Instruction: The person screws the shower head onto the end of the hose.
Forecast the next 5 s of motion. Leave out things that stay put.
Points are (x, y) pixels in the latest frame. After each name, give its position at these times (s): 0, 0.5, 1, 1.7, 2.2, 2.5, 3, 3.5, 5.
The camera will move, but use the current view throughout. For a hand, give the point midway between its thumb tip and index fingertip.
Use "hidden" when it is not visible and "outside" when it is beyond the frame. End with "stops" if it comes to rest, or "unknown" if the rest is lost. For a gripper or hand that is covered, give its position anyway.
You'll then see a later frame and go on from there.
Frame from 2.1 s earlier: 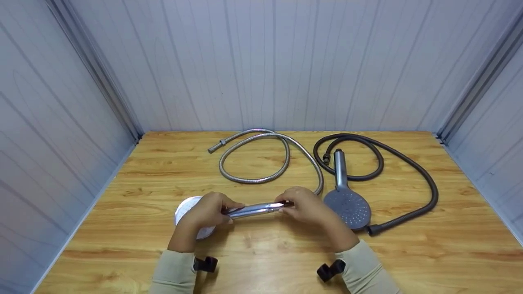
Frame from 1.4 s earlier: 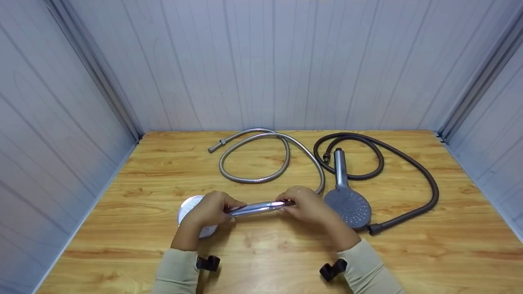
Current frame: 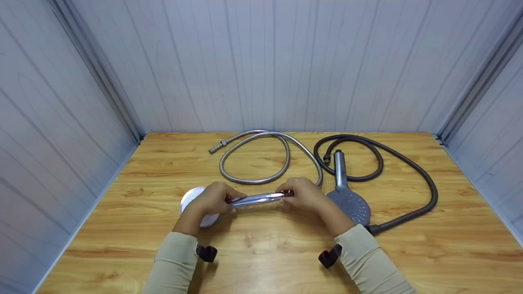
chrome shower head with white face: (234, 203) (234, 199) (233, 197) (231, 195) stops
left hand: (238, 202) (237, 199) (236, 196) (233, 193) (232, 192) (232, 192) (233, 191) (234, 187) (246, 194)
right hand: (275, 195) (274, 194) (273, 193) (271, 192) (270, 191) (270, 191) (273, 191) (277, 190) (301, 196)

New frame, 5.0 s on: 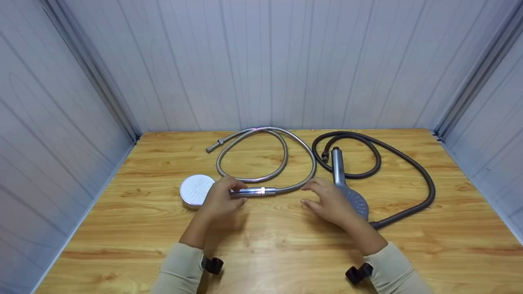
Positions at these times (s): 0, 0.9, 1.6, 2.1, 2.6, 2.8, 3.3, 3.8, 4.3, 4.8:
left hand: (243, 193) (259, 197) (271, 197) (278, 197) (286, 198) (289, 198) (296, 198) (303, 199) (310, 202) (320, 203)
right hand: (298, 194) (316, 196) (336, 199) (348, 197) (359, 198) (363, 200) (370, 203) (378, 207) (382, 213) (380, 217)

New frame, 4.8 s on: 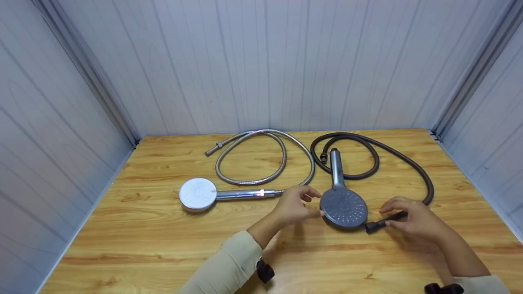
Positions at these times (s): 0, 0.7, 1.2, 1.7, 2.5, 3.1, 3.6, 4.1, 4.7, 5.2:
left hand: (319, 204) (331, 201) (330, 204) (320, 201) (339, 197) (352, 195) (351, 199) (347, 202) (335, 207) (332, 207)
right hand: (379, 217) (372, 224) (375, 225) (376, 225) (379, 227) (376, 226) stops

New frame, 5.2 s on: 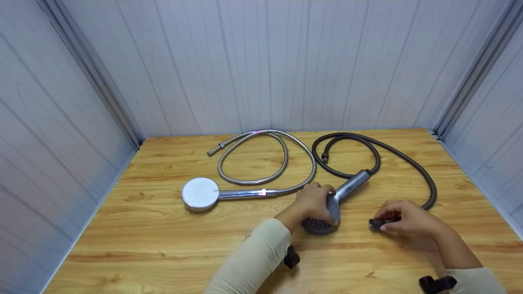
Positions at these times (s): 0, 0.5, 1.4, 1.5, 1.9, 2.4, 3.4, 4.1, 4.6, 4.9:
dark gray shower head: (334, 199) (333, 200) (325, 202) (322, 202) (317, 202) (314, 204) (301, 201) (298, 204) stops
left hand: (333, 206) (343, 197) (337, 197) (335, 195) (333, 194) (330, 197) (315, 197) (314, 200) (317, 201) (318, 202)
right hand: (375, 223) (375, 222) (377, 218) (377, 218) (376, 216) (375, 211) (375, 205) (367, 200) stops

